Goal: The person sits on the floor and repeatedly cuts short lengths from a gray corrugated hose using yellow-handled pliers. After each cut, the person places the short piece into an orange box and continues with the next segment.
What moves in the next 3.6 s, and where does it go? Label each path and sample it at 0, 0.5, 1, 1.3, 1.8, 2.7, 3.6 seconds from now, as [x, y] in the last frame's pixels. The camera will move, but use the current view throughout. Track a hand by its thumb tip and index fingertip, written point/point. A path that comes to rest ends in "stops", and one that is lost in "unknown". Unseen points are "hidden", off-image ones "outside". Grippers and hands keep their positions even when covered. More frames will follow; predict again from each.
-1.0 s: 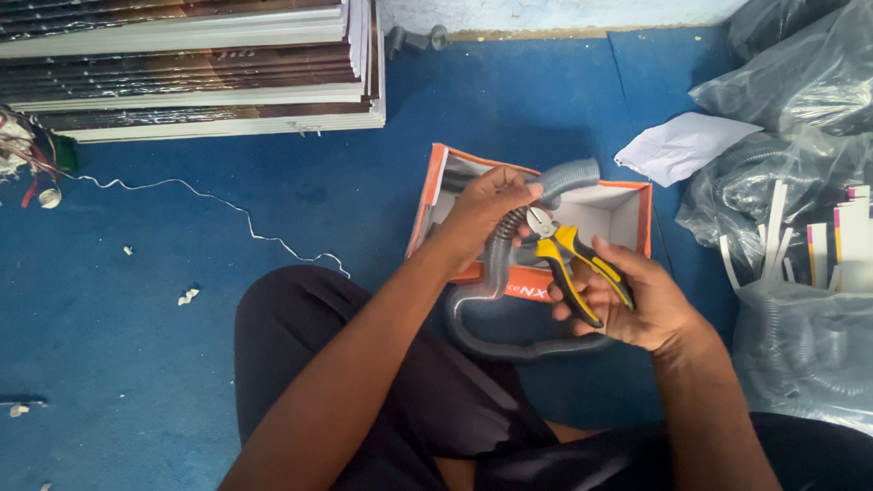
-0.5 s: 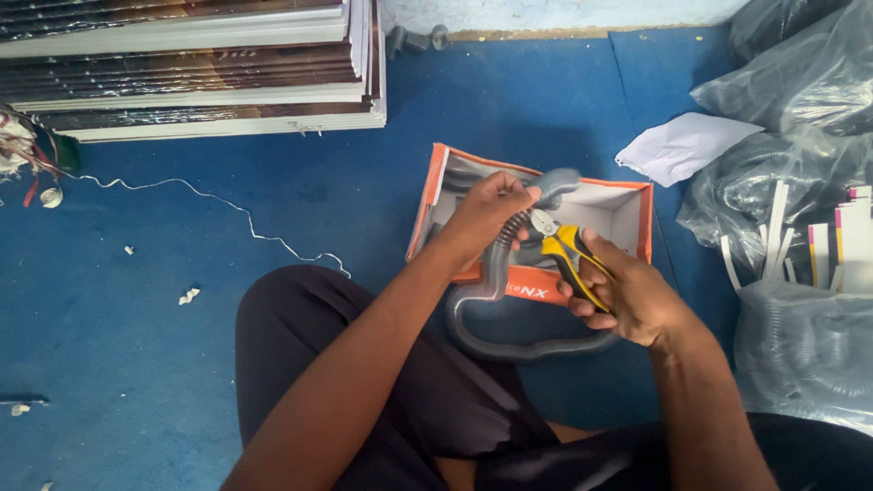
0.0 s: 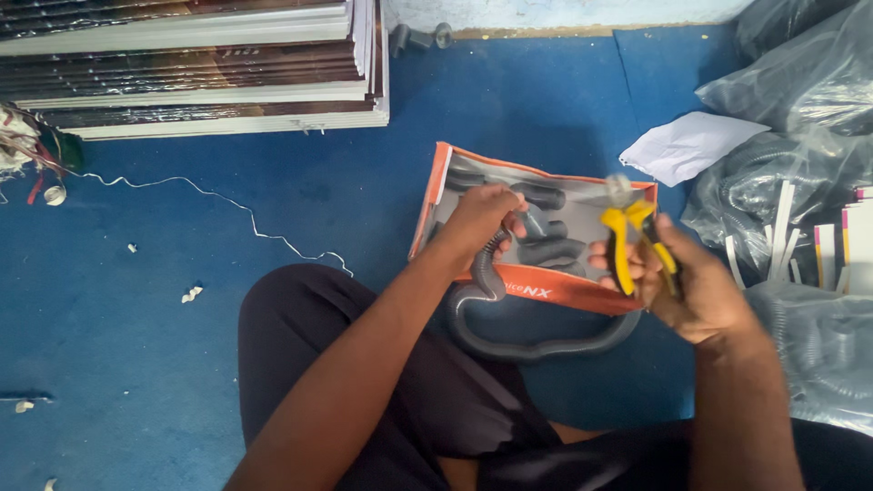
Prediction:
yellow-handled pliers: [632, 232] [691, 229] [663, 239] [659, 254] hidden hidden hidden
long gray corrugated hose: [483, 346] [481, 348] [482, 349] [480, 349] [481, 347] [496, 345] [506, 341]
left hand: [520, 197]/[523, 210] [515, 212]/[508, 214] [520, 187]/[515, 202] [509, 159]/[535, 204] [510, 158]/[544, 188] [571, 233]/[567, 241] [575, 247]/[568, 222]
right hand: [663, 214]/[609, 223] [714, 215]/[680, 222] [659, 245]/[664, 260] [649, 266]/[659, 267] [651, 218]/[655, 217] [590, 240]/[582, 232] [584, 249]/[578, 234]

